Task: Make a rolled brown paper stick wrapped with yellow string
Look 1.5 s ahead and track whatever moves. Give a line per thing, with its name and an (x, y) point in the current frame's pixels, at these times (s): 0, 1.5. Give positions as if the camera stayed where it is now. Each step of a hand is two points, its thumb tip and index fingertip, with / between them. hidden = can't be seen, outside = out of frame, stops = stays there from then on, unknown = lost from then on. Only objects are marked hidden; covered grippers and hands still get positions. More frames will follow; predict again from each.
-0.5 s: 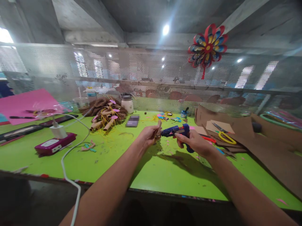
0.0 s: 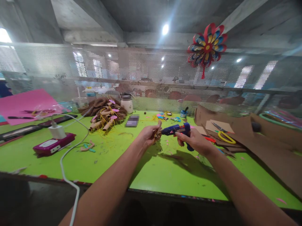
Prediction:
blue hot glue gun: (179, 131) (178, 138)
right hand: (176, 134)/(181, 145) (177, 144)/(174, 138)

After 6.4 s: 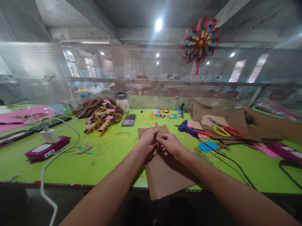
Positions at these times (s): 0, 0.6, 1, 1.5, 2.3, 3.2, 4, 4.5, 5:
rolled brown paper stick: (157, 134) (155, 135) (155, 135) (155, 135) (155, 134) (158, 128) stops
left hand: (160, 130)/(158, 131) (159, 130)/(157, 131) (157, 131)/(157, 131) (157, 130)/(156, 131) (156, 130)/(156, 131) (161, 131)/(159, 131) (159, 127)/(159, 129) stops

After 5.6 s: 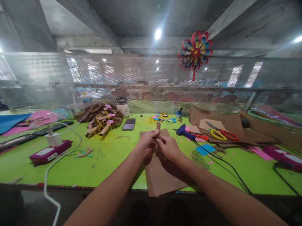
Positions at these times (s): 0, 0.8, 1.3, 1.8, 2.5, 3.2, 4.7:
rolled brown paper stick: (158, 133) (155, 139) (157, 135) (160, 137) (159, 140) (164, 136) (169, 119)
yellow string: hidden hidden (162, 140) (164, 137) (167, 133) (149, 154) (149, 137)
right hand: (157, 140)/(158, 147) (159, 134)/(161, 142) (168, 129)/(167, 126) (168, 133)/(164, 129) (170, 137)/(162, 131) (176, 131)/(171, 130) (175, 122)/(176, 122)

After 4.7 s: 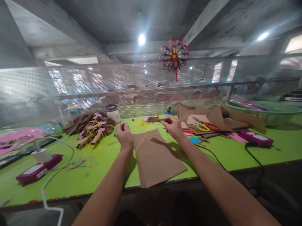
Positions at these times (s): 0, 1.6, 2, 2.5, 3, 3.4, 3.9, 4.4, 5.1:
rolled brown paper stick: (156, 120) hidden (134, 138) (134, 139) (131, 137) (142, 137) (147, 137) stops
yellow string: (139, 139) (139, 145) (140, 143) (140, 144) (143, 146) (159, 149) stops
right hand: (161, 122)/(162, 122) (147, 142)/(150, 147) (143, 142)/(147, 147) (142, 142)/(146, 148) (152, 140)/(153, 147) (154, 132)/(153, 129) (157, 129)/(158, 131) (156, 136)/(157, 137) (155, 134)/(153, 134)

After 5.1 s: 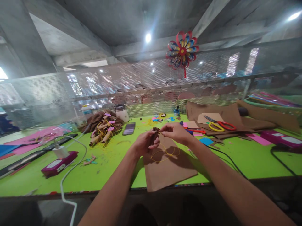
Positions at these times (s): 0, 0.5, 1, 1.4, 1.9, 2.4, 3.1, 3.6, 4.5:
rolled brown paper stick: (154, 136) (154, 137) (155, 138) (156, 139) (157, 138) (156, 139) (158, 142) (159, 143) (161, 142)
left hand: (156, 132)/(158, 136) (156, 133)/(157, 136) (158, 136)/(160, 138) (159, 137)/(161, 140) (160, 138)/(162, 141) (159, 137)/(160, 139) (161, 140)/(164, 143) (162, 143)/(167, 147) (168, 142)/(167, 145)
right hand: (162, 134)/(161, 134) (161, 133)/(159, 134) (164, 136)/(163, 138) (163, 137)/(164, 139) (164, 134)/(165, 137) (164, 136)/(161, 136) (165, 140)/(165, 140) (166, 142)/(160, 141) (165, 139)/(165, 139)

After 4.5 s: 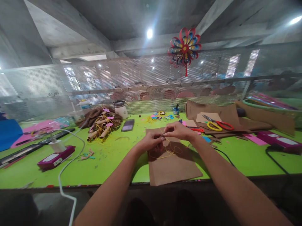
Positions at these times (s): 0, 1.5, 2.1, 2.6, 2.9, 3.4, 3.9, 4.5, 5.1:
blue hot glue gun: (182, 123) (182, 123) (182, 123) (182, 123) (182, 123) (180, 125) (178, 126) (176, 125) (173, 124)
rolled brown paper stick: (159, 139) (157, 139) (155, 134) (156, 135) (156, 138) stops
left hand: (166, 139)/(166, 142) (160, 136)/(162, 133) (162, 133)/(161, 131) (162, 133)/(161, 132) (157, 131)/(160, 134) (155, 133)/(158, 135) (154, 133)/(157, 135) (152, 132)/(156, 134) (156, 130)/(158, 133)
right hand: (164, 136)/(164, 136) (162, 137)/(156, 129) (159, 128)/(158, 132) (161, 129)/(161, 133) (161, 129)/(161, 133) (167, 121)/(167, 125) (182, 130)/(181, 126) unknown

